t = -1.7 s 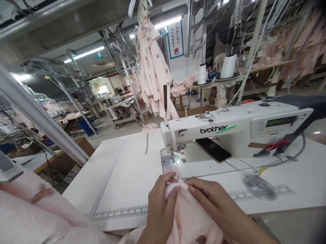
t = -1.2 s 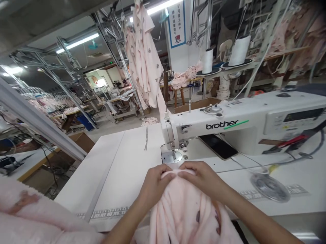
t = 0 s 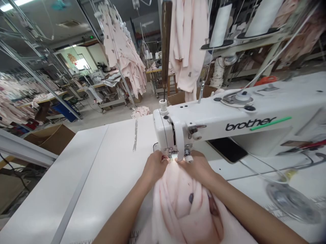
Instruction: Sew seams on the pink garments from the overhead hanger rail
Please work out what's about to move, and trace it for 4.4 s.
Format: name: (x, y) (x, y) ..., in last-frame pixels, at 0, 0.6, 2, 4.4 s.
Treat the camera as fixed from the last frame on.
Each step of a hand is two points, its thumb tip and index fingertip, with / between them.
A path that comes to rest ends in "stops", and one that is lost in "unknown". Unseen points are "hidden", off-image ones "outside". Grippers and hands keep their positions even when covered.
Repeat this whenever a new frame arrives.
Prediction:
right hand: (179, 158)/(184, 164) (180, 158)/(182, 163) (182, 153)/(180, 158) unknown

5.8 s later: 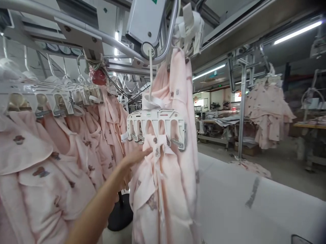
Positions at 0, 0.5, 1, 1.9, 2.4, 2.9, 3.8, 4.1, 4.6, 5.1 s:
pink fleece garment with bear print: (160, 193) (182, 190) outside outside outside outside outside outside outside outside
left hand: (154, 149)/(153, 151) (234, 30)/(219, 74) (219, 197)/(236, 186) outside outside outside outside outside outside outside

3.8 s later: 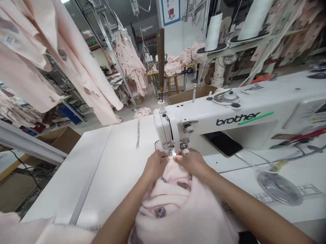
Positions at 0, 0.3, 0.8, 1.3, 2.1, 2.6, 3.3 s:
pink fleece garment with bear print: (178, 203) (179, 204) (178, 196) (178, 189) (179, 203) (180, 200) (177, 188)
left hand: (166, 158)/(168, 158) (167, 155)/(168, 155) (165, 155)/(168, 156) (165, 155)/(167, 155) (165, 151)/(167, 147) (165, 151)/(168, 147) (166, 153)/(168, 151)
right hand: (178, 156)/(179, 159) (178, 153)/(180, 157) (180, 153)/(183, 158) (181, 153)/(181, 157) (179, 151)/(179, 154) (183, 147)/(180, 149) (182, 147)/(179, 151)

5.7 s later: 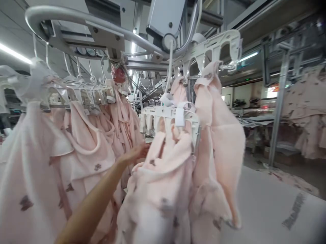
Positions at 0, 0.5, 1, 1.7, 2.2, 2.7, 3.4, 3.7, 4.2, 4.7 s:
pink fleece garment with bear print: (155, 193) (183, 195) (233, 185) outside outside hidden outside outside outside outside
left hand: (152, 139)/(153, 145) (165, 150)/(163, 150) (304, 68)/(276, 71) outside unknown

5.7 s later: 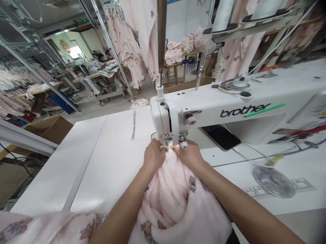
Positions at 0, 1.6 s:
pink fleece garment with bear print: (176, 200) (175, 193)

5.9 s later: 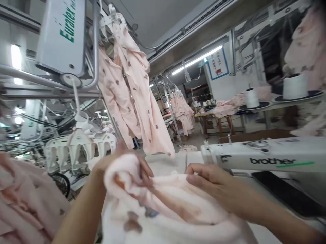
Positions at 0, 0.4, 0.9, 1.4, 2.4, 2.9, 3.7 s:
pink fleece garment with bear print: (163, 207) (209, 225) (214, 230) (218, 233) (219, 224) (222, 235) (228, 240)
left hand: (138, 143)/(142, 154) (211, 200)/(210, 204) (215, 215)/(215, 204) (212, 214)/(214, 200) (220, 189)/(225, 195) (217, 189)/(221, 193) (215, 186)/(217, 189)
right hand: (185, 175)/(192, 187) (217, 199)/(220, 212) (222, 206)/(227, 212) (216, 207)/(223, 222) (230, 193)/(229, 198) (228, 193)/(230, 197) (230, 191)/(230, 193)

